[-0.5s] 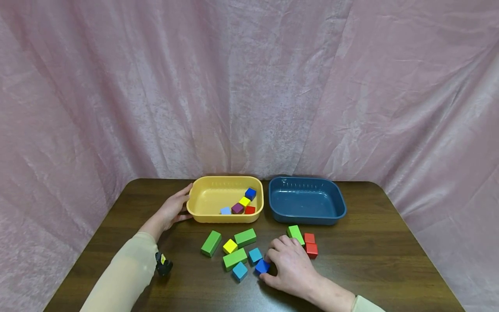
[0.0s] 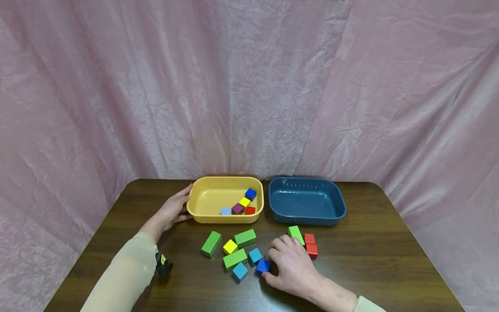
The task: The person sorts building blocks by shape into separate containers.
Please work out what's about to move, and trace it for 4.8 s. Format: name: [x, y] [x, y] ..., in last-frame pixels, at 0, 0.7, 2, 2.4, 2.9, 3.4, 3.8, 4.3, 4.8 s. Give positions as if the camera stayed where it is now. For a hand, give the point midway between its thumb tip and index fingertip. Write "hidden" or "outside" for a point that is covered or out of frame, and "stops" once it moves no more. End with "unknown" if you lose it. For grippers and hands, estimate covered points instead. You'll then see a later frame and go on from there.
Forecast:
dark blue cube: [264, 267] [267, 257] [270, 224] [268, 212] [264, 199] [262, 189] [259, 185] [256, 182] [250, 176]
right hand: [262, 268] [267, 258] [271, 224] [268, 213] [265, 199] [262, 190] [260, 187] [256, 182] [250, 177]

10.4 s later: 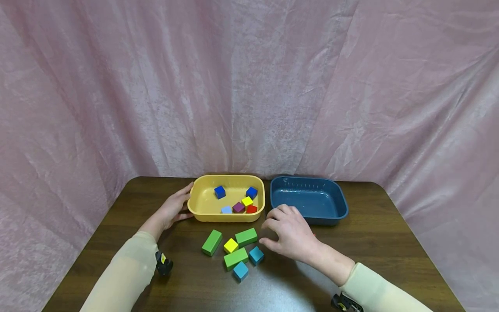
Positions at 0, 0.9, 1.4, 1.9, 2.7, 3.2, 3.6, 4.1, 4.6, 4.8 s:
teal cube: [256, 255] [256, 255] [256, 254] [257, 254] [258, 251] [263, 242] [264, 234] [266, 224] [267, 218] [267, 216]
right hand: [259, 235] [257, 257] [256, 259] [257, 256] [259, 251] [264, 243] [265, 235] [267, 225] [268, 220] [268, 218]

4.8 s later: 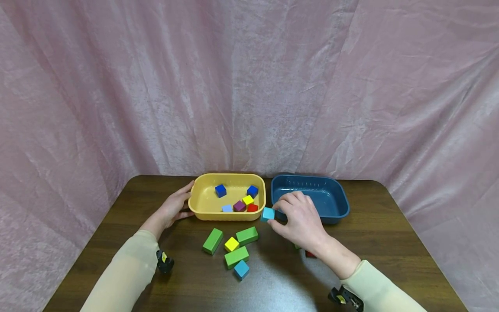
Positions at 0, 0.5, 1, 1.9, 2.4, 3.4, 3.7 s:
teal cube: [268, 214] [269, 210] [267, 205] [263, 193] [261, 189] [257, 183] [253, 180]
right hand: [269, 216] [270, 212] [268, 208] [264, 195] [262, 189] [256, 183] [253, 180]

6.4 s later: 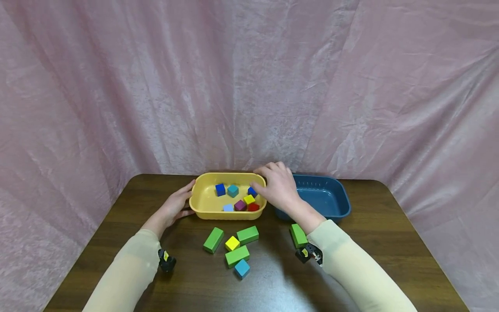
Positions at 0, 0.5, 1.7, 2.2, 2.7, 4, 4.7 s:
right hand: [250, 179] [255, 182] [263, 199] [255, 223] [247, 255] [245, 268] [248, 266]

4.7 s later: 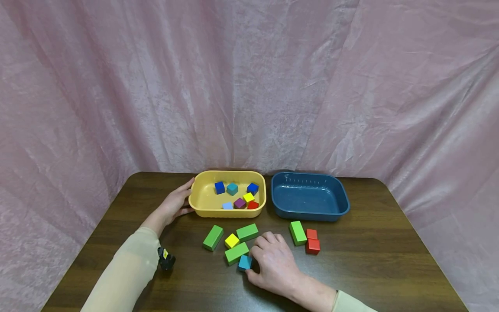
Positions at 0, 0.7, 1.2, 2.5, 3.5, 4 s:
teal cube: [245, 263] [250, 257] [254, 243] [259, 216] [260, 200] [255, 191]
right hand: [247, 264] [250, 257] [255, 244] [262, 216] [263, 200] [258, 192]

